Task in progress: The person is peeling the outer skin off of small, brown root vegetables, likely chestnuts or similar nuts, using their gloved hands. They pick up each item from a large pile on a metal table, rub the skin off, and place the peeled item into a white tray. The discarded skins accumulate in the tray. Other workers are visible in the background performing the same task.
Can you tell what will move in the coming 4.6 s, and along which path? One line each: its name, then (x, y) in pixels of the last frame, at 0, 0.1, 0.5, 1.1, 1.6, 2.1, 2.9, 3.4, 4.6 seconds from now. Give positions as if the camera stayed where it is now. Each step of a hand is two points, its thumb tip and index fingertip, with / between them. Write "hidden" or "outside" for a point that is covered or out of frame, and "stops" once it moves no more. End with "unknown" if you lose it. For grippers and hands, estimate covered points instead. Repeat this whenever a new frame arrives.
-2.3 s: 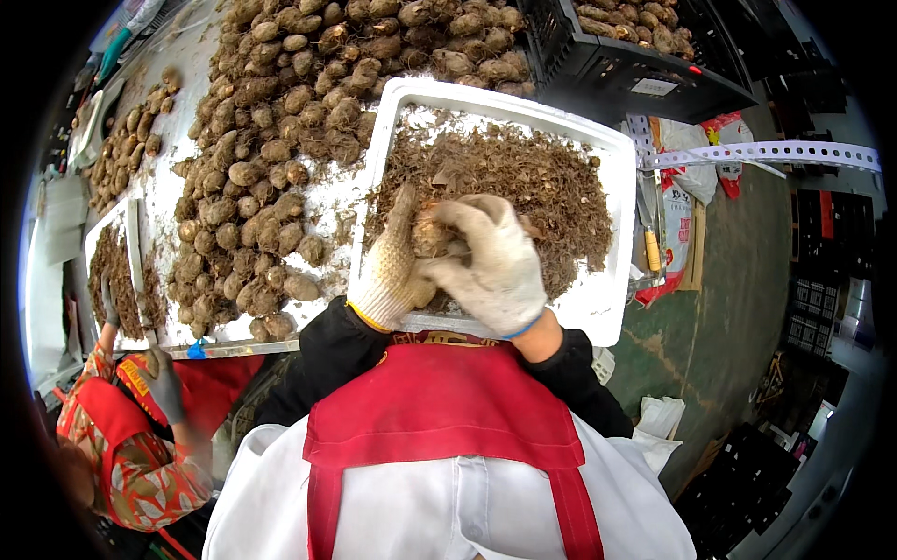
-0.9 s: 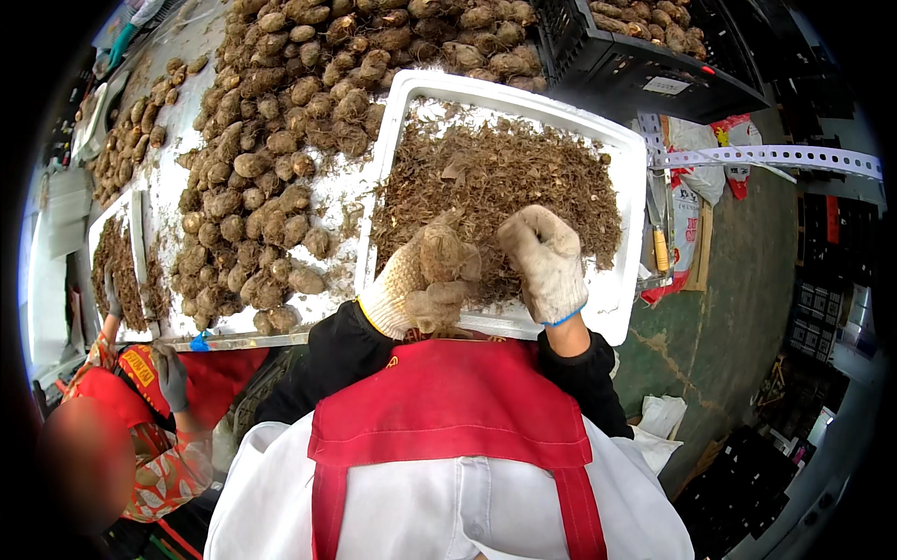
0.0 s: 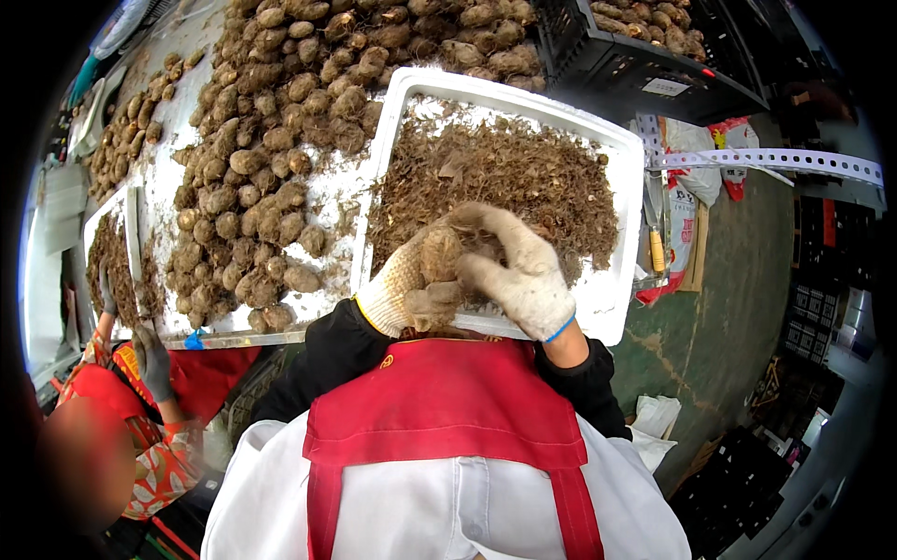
round brown taro root: (440, 253) (449, 249) (739, 12) hidden hidden hidden hidden hidden hidden
brown taro root with pale orange tip: hidden hidden hidden hidden (352, 79) (412, 200) (445, 210) (441, 240) (446, 246)
left hand: (430, 242)/(467, 252) (443, 254)/(469, 231) (431, 207)/(466, 240) (353, 69)/(345, 67) (369, 81)/(344, 64) (432, 223)/(413, 159) (442, 239)/(424, 172) (437, 268)/(446, 208) (447, 273)/(441, 215)
right hand: (463, 262)/(467, 213) (455, 268)/(458, 215) (725, 12)/(752, 8) (493, 257)/(501, 212) (493, 260)/(499, 221) (429, 201)/(430, 174) (482, 242)/(491, 209) (470, 241)/(467, 228) (470, 264)/(468, 258)

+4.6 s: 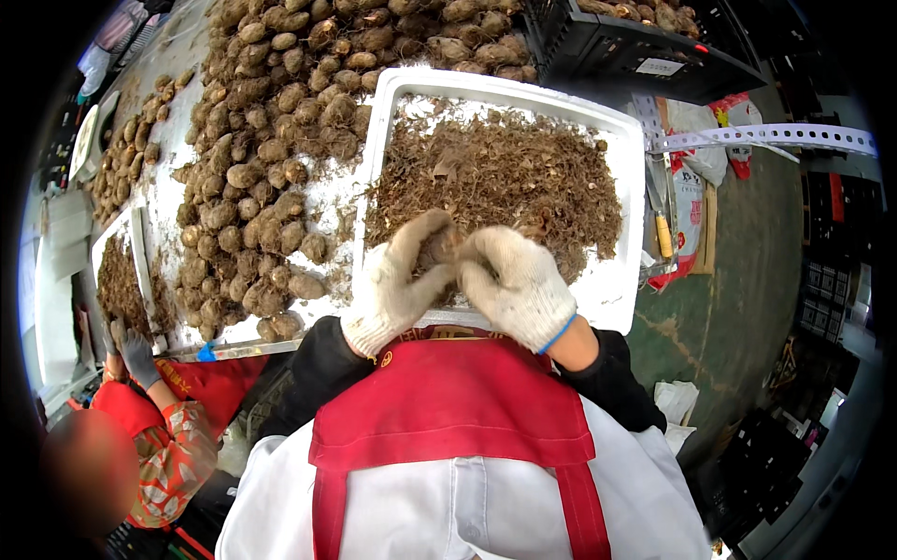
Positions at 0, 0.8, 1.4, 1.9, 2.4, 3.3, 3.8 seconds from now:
brown taro root with pale orange tip: (443, 246) (445, 238) (446, 252) (449, 266) (441, 263) (440, 256) (426, 233)
left hand: (446, 273)/(437, 214) (450, 267)/(434, 203) (440, 278)/(435, 220) (438, 291)/(445, 232) (440, 280)/(443, 231) (432, 267)/(438, 231) (431, 234)/(428, 205)
right hand: (466, 263)/(465, 257) (466, 281)/(469, 274) (472, 257)/(468, 238) (486, 252)/(481, 233) (458, 253)/(457, 236) (466, 260)/(461, 241) (452, 284)/(450, 272)

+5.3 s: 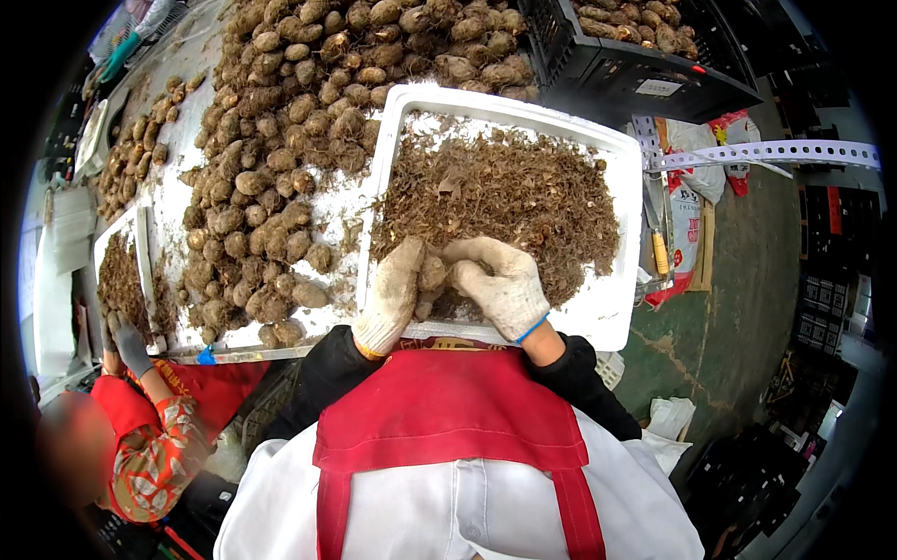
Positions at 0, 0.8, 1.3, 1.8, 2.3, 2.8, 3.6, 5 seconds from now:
brown taro root with pale orange tip: (430, 272) (431, 278) (436, 279) (406, 256) hidden hidden hidden hidden
hairy brown taro root: (499, 76) (499, 76) (499, 76) (499, 76) (499, 76) (515, 71) (422, 237) (446, 240)
left hand: (414, 240)/(434, 270) (410, 238)/(433, 263) (425, 250)/(440, 266) (376, 230)/(407, 230) (197, 107)/(217, 103) (512, 78)/(497, 65) (407, 213)/(424, 226) (417, 217)/(436, 231)
right hand: (460, 269)/(450, 258) (447, 281)/(445, 256) (458, 271)/(452, 254) (459, 275)/(455, 263) (505, 267)/(517, 227) (494, 283)/(499, 246) (440, 249)/(428, 210) (474, 247)/(469, 228)

